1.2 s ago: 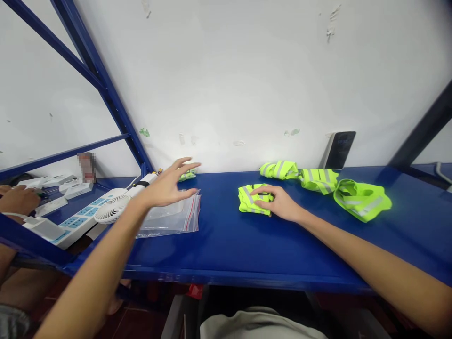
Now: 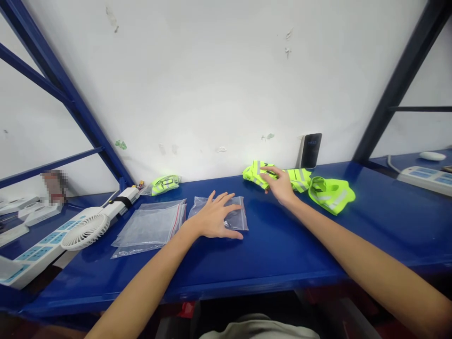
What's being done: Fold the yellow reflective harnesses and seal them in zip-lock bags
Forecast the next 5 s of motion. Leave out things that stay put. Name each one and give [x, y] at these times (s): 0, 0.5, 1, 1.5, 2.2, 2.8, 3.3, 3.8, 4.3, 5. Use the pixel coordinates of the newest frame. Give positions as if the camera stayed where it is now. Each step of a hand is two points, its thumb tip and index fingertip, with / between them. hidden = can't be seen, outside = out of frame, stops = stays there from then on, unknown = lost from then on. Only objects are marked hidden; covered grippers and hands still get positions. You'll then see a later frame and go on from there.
yellow reflective harness: [259, 175] [248, 186] [243, 191] [238, 203] [238, 212] [230, 201] [230, 201] [214, 199] [227, 204] [222, 200]
clear zip-lock bag: [220, 213] [212, 213] [206, 207] [199, 207] [206, 211] [205, 203] [209, 200] [209, 200] [224, 204] [225, 201]
left hand: [240, 240]/[243, 209] [242, 226]/[241, 188] [235, 213]/[231, 180] [235, 220]/[232, 184] [247, 223]/[248, 193] [229, 215]/[231, 186] [235, 212]/[231, 183] [246, 221]/[259, 202] [225, 217]/[229, 188] [236, 212]/[242, 192]
right hand: [259, 174]/[258, 170] [248, 185]/[247, 180] [242, 192]/[239, 186] [239, 199]/[234, 196] [233, 210]/[229, 207] [226, 204]/[231, 186] [230, 208]/[229, 188] unknown

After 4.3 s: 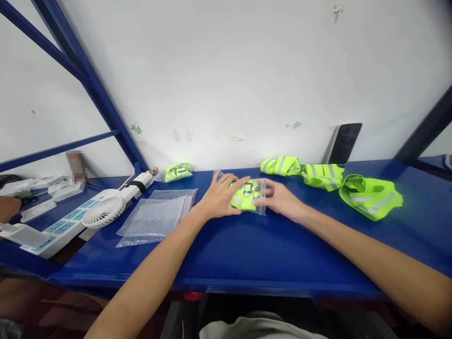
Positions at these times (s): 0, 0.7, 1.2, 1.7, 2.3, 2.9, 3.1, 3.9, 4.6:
yellow reflective harness: [245, 196] [240, 191] [237, 187] [249, 194] [266, 211] [249, 213] [236, 218] [256, 222] [257, 226]
clear zip-lock bag: [244, 196] [245, 193] [239, 185] [249, 184] [264, 207] [249, 208] [238, 213] [255, 217] [256, 222]
left hand: [241, 210]/[248, 179] [254, 205]/[262, 185] [242, 193]/[246, 171] unknown
right hand: [252, 203]/[250, 185] [248, 201]/[247, 180] [256, 187]/[256, 168] [269, 174]/[265, 179] [267, 174]/[269, 183] [275, 170]/[273, 161] [286, 161]/[283, 162] [266, 181]/[269, 184] [263, 195]/[264, 196]

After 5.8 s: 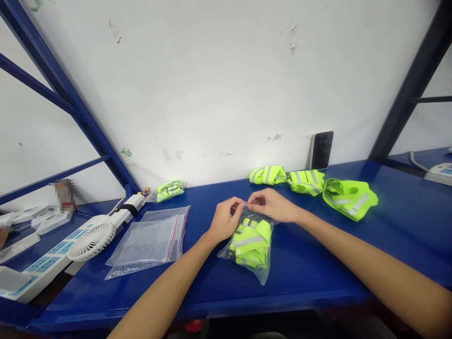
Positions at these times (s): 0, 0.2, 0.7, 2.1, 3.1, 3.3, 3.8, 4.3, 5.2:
yellow reflective harness: [251, 243] [251, 242] [252, 242] [249, 245] [249, 237] [248, 236] [246, 230] [207, 190] [203, 184]
clear zip-lock bag: [249, 241] [250, 240] [250, 240] [249, 242] [248, 233] [247, 232] [245, 226] [208, 190] [203, 184]
left hand: [244, 203]/[247, 206] [243, 204]/[246, 205] [243, 206]/[244, 208] [244, 206]/[244, 212] [233, 198]/[229, 206] [232, 198]/[228, 206] [228, 195]/[227, 202] [196, 188]/[195, 184] [223, 202]/[224, 196]
right hand: [248, 206]/[249, 210] [247, 207]/[248, 210] [247, 207]/[247, 211] [251, 211]/[257, 211] [263, 207]/[273, 206] [265, 207]/[277, 205] [258, 200]/[268, 205] [257, 201]/[259, 204] [255, 183]/[259, 168]

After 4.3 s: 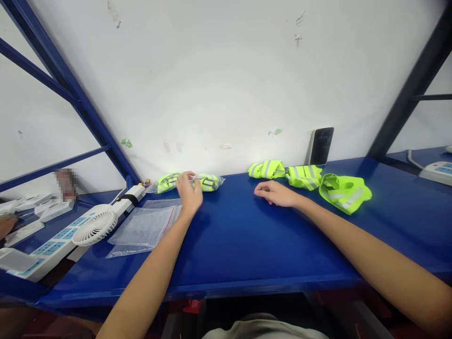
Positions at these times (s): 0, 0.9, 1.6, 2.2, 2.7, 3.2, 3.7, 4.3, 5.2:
yellow reflective harness: [266, 169] [264, 171] [246, 188] [239, 199] [247, 213] [245, 216] [241, 239] [251, 247] [247, 249]
left hand: [196, 181]/[195, 177] [222, 195]/[223, 189] [234, 195]/[240, 193] [231, 195]/[223, 173] [239, 207]/[236, 182] [225, 185]/[229, 192] [213, 179]/[219, 173] [226, 188]/[224, 180] [233, 193]/[222, 172]
right hand: [255, 194]/[256, 197] [254, 178]/[258, 163] [243, 187]/[241, 183] [243, 190]/[238, 191] [244, 181]/[239, 195] [247, 201]/[232, 179] [238, 192]/[238, 191] [243, 182]/[234, 178] [243, 179]/[242, 175]

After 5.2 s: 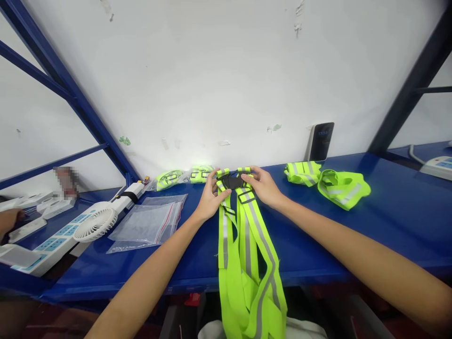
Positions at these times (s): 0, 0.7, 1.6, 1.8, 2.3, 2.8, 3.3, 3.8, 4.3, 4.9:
left hand: [230, 189]/[220, 169] [230, 188]/[226, 178] [231, 188]/[232, 188] [232, 188]/[232, 188] [232, 188]/[234, 190] [232, 191]/[234, 186] [237, 194]/[238, 187] [232, 192]/[234, 186] [231, 186]/[232, 179] [228, 184]/[225, 184]
right hand: [241, 176]/[239, 171] [242, 174]/[240, 168] [236, 183]/[230, 179] [239, 185]/[235, 181] [244, 188]/[238, 179] [241, 190]/[238, 179] [242, 192]/[236, 184] [237, 183]/[234, 178] [239, 185]/[237, 177] [230, 193]/[232, 183]

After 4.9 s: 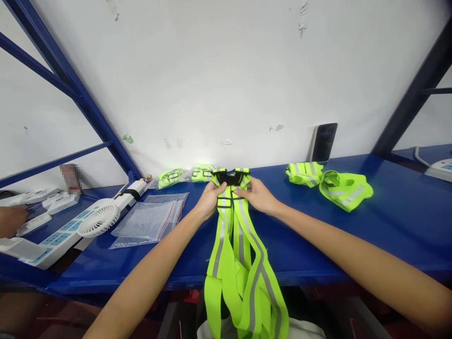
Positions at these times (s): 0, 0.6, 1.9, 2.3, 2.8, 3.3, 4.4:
left hand: [229, 183]/[227, 183] [228, 187]/[225, 182] [233, 191]/[232, 182] [232, 188]/[233, 187] [225, 181]/[233, 182] [224, 186]/[224, 172] [222, 193]/[219, 180]
right hand: [232, 192]/[233, 182] [238, 179]/[233, 181] [241, 188]/[238, 171] [244, 186]/[239, 170] [248, 186]/[235, 173] [241, 184]/[237, 175] [235, 190]/[232, 175]

